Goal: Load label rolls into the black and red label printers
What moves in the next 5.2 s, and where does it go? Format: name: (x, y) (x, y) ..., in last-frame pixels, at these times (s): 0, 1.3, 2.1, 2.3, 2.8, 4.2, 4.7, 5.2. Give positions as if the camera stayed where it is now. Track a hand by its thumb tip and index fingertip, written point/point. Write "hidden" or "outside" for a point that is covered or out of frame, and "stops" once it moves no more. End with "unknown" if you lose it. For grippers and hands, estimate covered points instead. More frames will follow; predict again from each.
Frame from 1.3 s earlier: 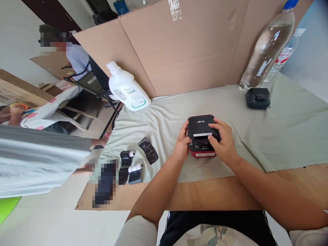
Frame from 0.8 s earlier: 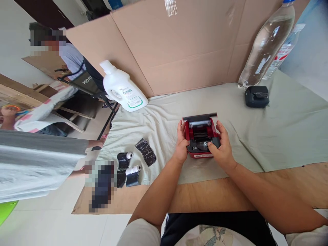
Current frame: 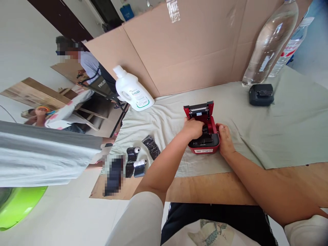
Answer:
red and black label printer: (203, 133) hidden (201, 132) (201, 132) (202, 134) (202, 132) (152, 106) (147, 109)
label roll with black strip: (203, 135) hidden (142, 153) stops
label roll with black strip: (151, 146) (154, 147) (206, 137) (204, 136) (203, 138) (203, 136) (148, 101) (144, 106)
left hand: (200, 131)/(204, 130) (154, 141)/(153, 136) (202, 133)/(204, 130) (204, 131)/(206, 129) (188, 123)/(193, 114) (193, 143)/(187, 127) (143, 105)/(150, 105) (138, 106)/(137, 109)

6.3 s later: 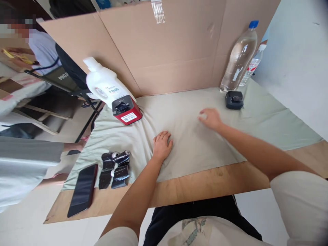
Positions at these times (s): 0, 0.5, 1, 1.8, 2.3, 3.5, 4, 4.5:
small black label printer: (234, 100) (229, 100) (184, 137) (184, 140) (182, 146) stops
label roll with black strip: hidden hidden (185, 141) (183, 143) (182, 150) stops
left hand: (171, 140)/(172, 135) (170, 140)/(171, 135) (174, 143)/(174, 137) (178, 145)/(175, 133) (174, 146)/(174, 135) (173, 143)/(174, 140) stops
right hand: (198, 119)/(200, 117) (222, 105)/(232, 97) (182, 147)/(187, 130) (187, 137)/(190, 125) (187, 144)/(189, 130) (190, 133)/(192, 129) (190, 139)/(191, 127) (189, 138)/(190, 128)

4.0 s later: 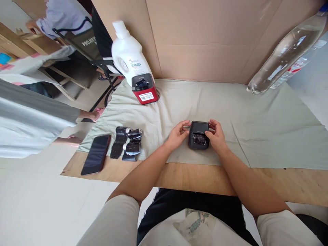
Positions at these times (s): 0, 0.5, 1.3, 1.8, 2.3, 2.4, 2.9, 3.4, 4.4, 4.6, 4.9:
label roll with black strip: (132, 150) (132, 150) (132, 150) (132, 150) (132, 150) (132, 150) (132, 150) (137, 150) (201, 133) stops
label roll with black strip: (199, 139) (199, 139) (199, 139) (201, 137) (198, 131) (176, 131) (149, 132) stops
left hand: (191, 131)/(190, 122) (189, 131)/(192, 124) (191, 129)/(195, 127) (200, 134)/(201, 133) (195, 127)/(194, 122) (179, 126)/(179, 122) (142, 126)/(144, 122) (134, 160)/(138, 156) (198, 131)/(201, 129) (199, 132)/(200, 131) (196, 116)/(194, 109)
right hand: (206, 131)/(209, 120) (207, 130)/(209, 120) (210, 123)/(209, 127) (210, 124)/(209, 127) stops

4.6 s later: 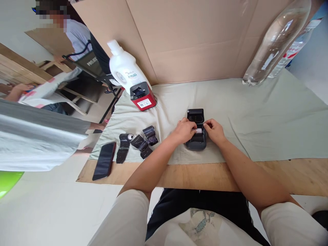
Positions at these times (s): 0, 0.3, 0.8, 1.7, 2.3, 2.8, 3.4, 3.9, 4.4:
red and black label printer: (143, 96) (143, 96) (143, 96) (143, 96) (143, 96) (143, 96) (143, 98) (146, 98) (194, 119)
small black label printer: (196, 134) (196, 133) (196, 136) (194, 134) (252, 92) (254, 94) stops
label roll with black strip: (140, 92) (140, 92) (140, 92) (140, 92) (140, 92) (140, 92) (140, 92) (143, 96) (192, 120)
left hand: (195, 131)/(197, 130) (190, 116)/(188, 110) (186, 128)/(190, 124) (177, 124)/(181, 122) (204, 153)/(206, 137) (199, 139)/(198, 127) (130, 98)/(134, 100) (138, 100)/(140, 99) (184, 125)/(183, 118)
right hand: (204, 124)/(204, 125) (204, 124)/(204, 125) (204, 123)/(204, 122) (183, 145)/(189, 124) (241, 96)/(255, 84) (198, 122)/(200, 113) (161, 106)/(164, 96) (151, 109)/(151, 96) (199, 144)/(210, 124)

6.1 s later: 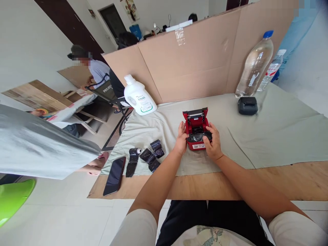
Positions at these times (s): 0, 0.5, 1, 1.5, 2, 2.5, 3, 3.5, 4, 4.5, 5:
label roll with black strip: (150, 159) (150, 159) (150, 159) (150, 159) (150, 159) (152, 160) (205, 137) (199, 137) (200, 138) (199, 136) (199, 136)
label roll with black strip: (196, 136) (197, 132) (190, 129) (140, 145) stops
left hand: (189, 136)/(184, 121) (199, 131)/(200, 128) (190, 125)/(191, 119) (141, 144)/(142, 139) (156, 145)/(158, 140) (145, 161)/(145, 157) (201, 130)/(198, 127) (199, 129)/(198, 129) (188, 121)/(186, 110) (192, 141)/(190, 130) (192, 141)/(190, 130)
right hand: (205, 136)/(205, 128) (212, 133)/(206, 129) (211, 133)/(206, 130) (211, 133)/(206, 130) (210, 133)/(206, 130) (210, 133)/(206, 130) (201, 140)/(209, 124) (201, 142)/(199, 135) (201, 143)/(200, 140) (197, 144)/(202, 128) (196, 144)/(203, 129)

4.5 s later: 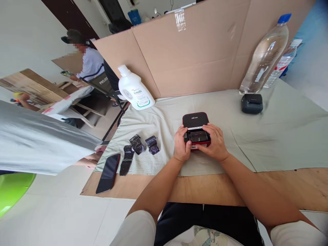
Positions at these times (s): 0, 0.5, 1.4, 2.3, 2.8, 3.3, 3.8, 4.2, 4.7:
red and black label printer: (196, 131) (197, 130) (187, 127) (147, 109) stops
small black label printer: (252, 103) (252, 103) (252, 103) (252, 103) (252, 103) (249, 100) (202, 130) (196, 140) (197, 141)
label roll with black strip: (198, 136) (198, 136) (183, 129) (143, 103) stops
left hand: (190, 142)/(188, 129) (190, 142)/(188, 130) (171, 126)/(176, 124) (135, 109)/(134, 108) (192, 142)/(194, 139) (195, 145)/(198, 143) (192, 143)/(194, 135) (188, 141)/(191, 131) (188, 137)/(187, 129)
right hand: (195, 144)/(202, 128) (194, 145)/(202, 129) (204, 136)/(200, 127) (197, 143)/(194, 136) (204, 129)/(203, 126) (241, 107)/(255, 97) (204, 136)/(207, 125) (193, 152)/(199, 140) (199, 139)/(205, 129)

